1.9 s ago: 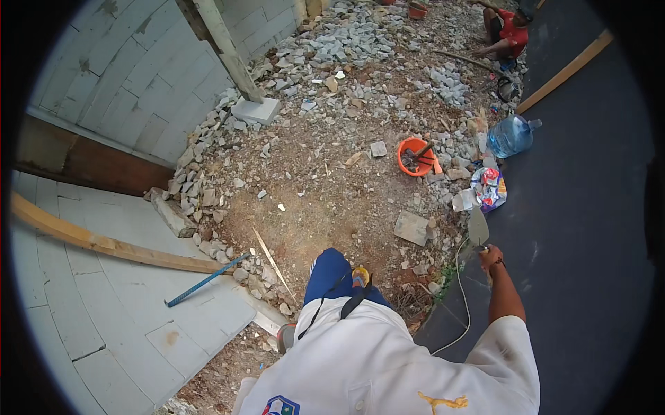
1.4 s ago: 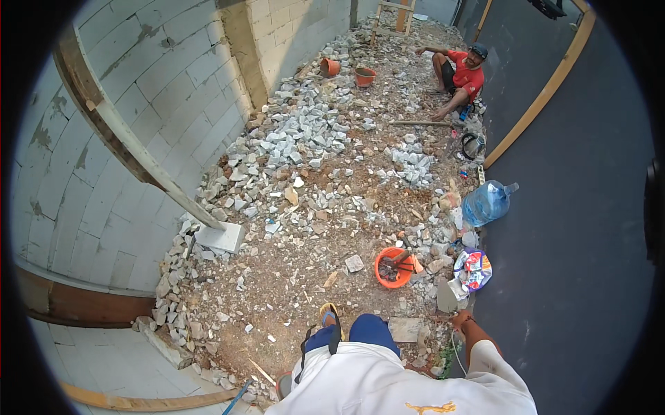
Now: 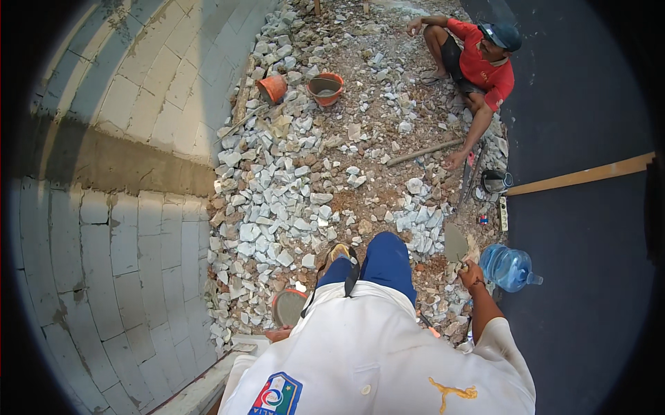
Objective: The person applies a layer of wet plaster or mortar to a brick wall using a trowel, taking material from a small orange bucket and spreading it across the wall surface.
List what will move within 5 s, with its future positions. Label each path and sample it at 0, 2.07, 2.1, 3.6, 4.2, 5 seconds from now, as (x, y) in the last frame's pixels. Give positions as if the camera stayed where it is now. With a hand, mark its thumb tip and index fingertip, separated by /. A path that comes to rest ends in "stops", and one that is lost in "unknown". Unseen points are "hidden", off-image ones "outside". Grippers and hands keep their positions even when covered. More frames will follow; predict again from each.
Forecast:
small orange bucket of mortar: (291, 308) outside outside outside outside outside
trowel with wooden handle: (457, 247) outside outside outside outside outside
left hand: (262, 325)/(273, 324) outside outside outside outside outside
right hand: (458, 270)/(463, 261) outside outside outside outside outside

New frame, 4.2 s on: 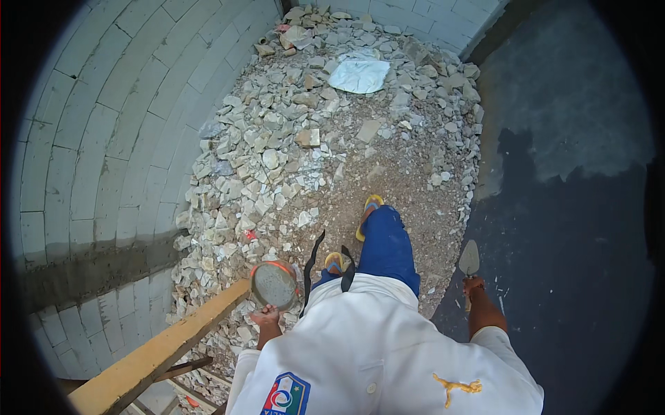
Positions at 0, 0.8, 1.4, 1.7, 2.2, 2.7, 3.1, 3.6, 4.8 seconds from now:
small orange bucket of mortar: (274, 285) (313, 146) (291, 65) (289, 27) (317, 18) (328, 26) (328, 29) stops
trowel with wooden handle: (470, 262) (419, 39) (374, 2) outside outside (353, 22) (354, 29) (334, 35) outside
left hand: (247, 310)/(260, 307) (280, 163)/(296, 161) (270, 74)/(281, 71) (271, 32)/(281, 30) (305, 20)/(310, 21) (320, 26)/(323, 27) (316, 32)/(319, 33) (319, 37)/(320, 38) (319, 38)/(320, 40)
right hand: (460, 280)/(463, 279) (431, 50)/(434, 48) (383, 8)/(384, 7) outside outside (361, 24)/(362, 23) (361, 30)/(362, 31) (337, 31)/(338, 32) outside

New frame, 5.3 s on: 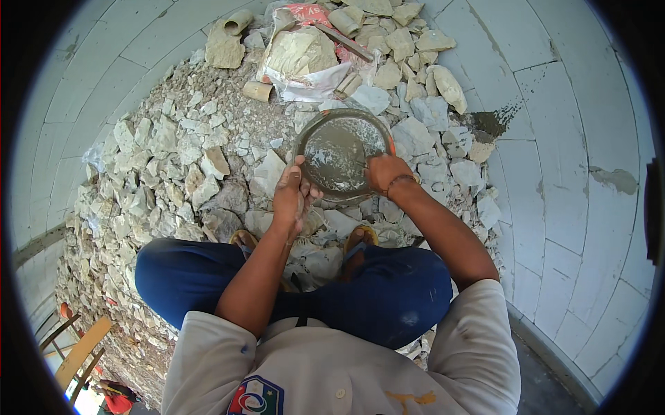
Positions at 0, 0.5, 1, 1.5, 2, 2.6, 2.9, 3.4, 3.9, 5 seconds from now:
trowel with wooden handle: (355, 161) (403, 162) (423, 130) (355, 152) (510, 97) (353, 145) (381, 128) (421, 88) (353, 146) (346, 154)
left hand: (298, 163)/(307, 157) (289, 166)/(299, 160) (292, 167)/(301, 159) (289, 168)/(301, 158) (283, 170)/(295, 163) (289, 168)/(296, 155) (288, 169)/(295, 157) (288, 168)/(292, 158) (285, 171)/(295, 159) (282, 164)/(298, 157)
right hand: (371, 171)/(376, 167) (436, 177)/(428, 177) (457, 150)/(457, 144) (390, 170)/(394, 166) (517, 99)/(512, 107) (380, 168)/(382, 160) (425, 154)/(415, 151) (460, 112)/(458, 106) (390, 166)/(391, 156) (382, 172)/(381, 165)

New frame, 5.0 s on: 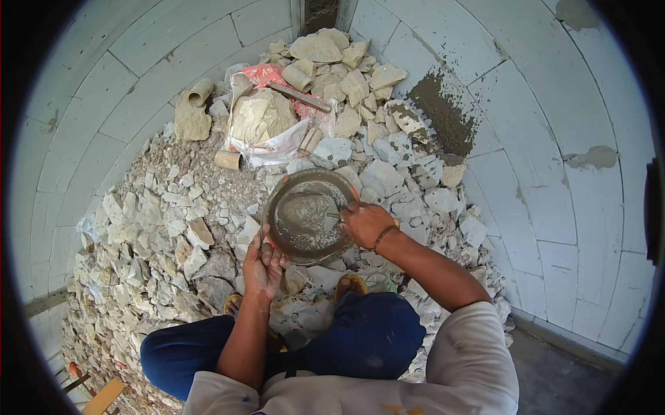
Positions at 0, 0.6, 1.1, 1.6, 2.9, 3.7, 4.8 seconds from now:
trowel with wooden handle: (315, 213) (431, 63) (319, 208) (389, 213) (354, 180) (324, 208) (396, 87)
right hand: (351, 224)/(350, 217) (441, 71)/(440, 81) (343, 223)/(340, 217) (430, 231)/(422, 229) (386, 178)/(382, 180) (356, 215)/(357, 208) (383, 95)/(384, 99)

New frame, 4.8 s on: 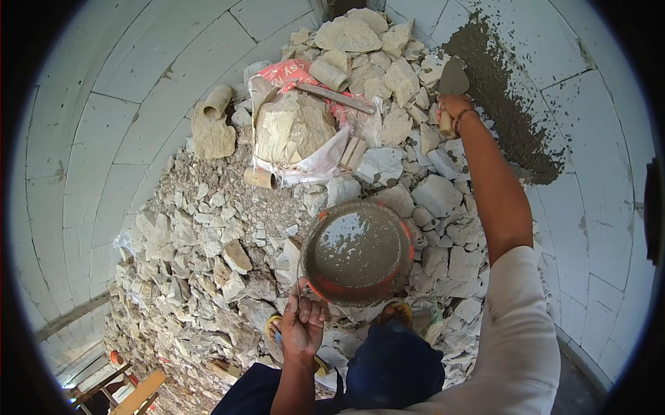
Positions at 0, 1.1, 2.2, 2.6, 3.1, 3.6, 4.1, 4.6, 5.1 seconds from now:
small orange bucket of mortar: (357, 252) (352, 255) (356, 259) (344, 267) (338, 267) (349, 256) (348, 254) (335, 262) (335, 266)
trowel with wooden handle: (453, 83) (469, 101) (419, 140) (484, 189) (416, 78) (414, 42) (344, 174) (367, 242) (375, 253)
left hand: (290, 293)/(306, 278) (290, 298)/(306, 281) (293, 291)/(307, 275) (305, 285)/(313, 277) (308, 286)/(317, 278) (293, 291)/(310, 280) (307, 278)/(319, 269) stops
right hand: (437, 93)/(439, 98) (462, 100)/(461, 110) (435, 181)/(445, 169) (480, 251)/(496, 233) (421, 136)/(430, 114) (400, 51)/(403, 60) (383, 208)/(384, 182) (388, 261)/(395, 251) (401, 255)/(408, 249)

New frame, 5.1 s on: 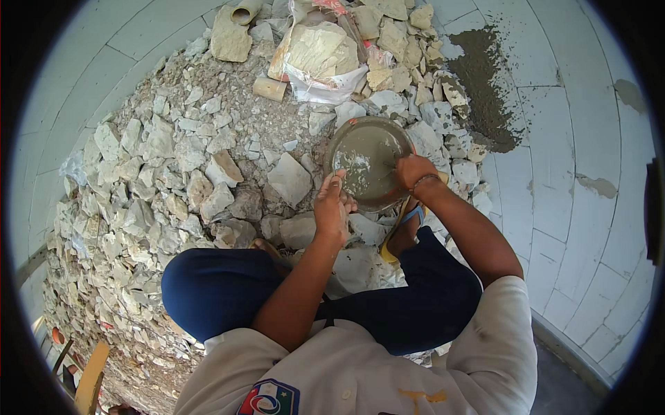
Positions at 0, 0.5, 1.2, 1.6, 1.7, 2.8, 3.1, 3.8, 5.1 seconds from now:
trowel with wooden handle: (382, 168) (381, 156) (466, 55) (379, 156) (378, 157) (390, 150) (384, 154) (515, 8) (519, 12)
right hand: (409, 170)/(411, 168) (413, 172)/(414, 164) (493, 81)/(491, 84) (406, 168)/(407, 163) (411, 171)/(413, 165) (413, 160)/(417, 156) (416, 171)/(418, 163) (527, 28)/(519, 33) (535, 47)/(530, 49)

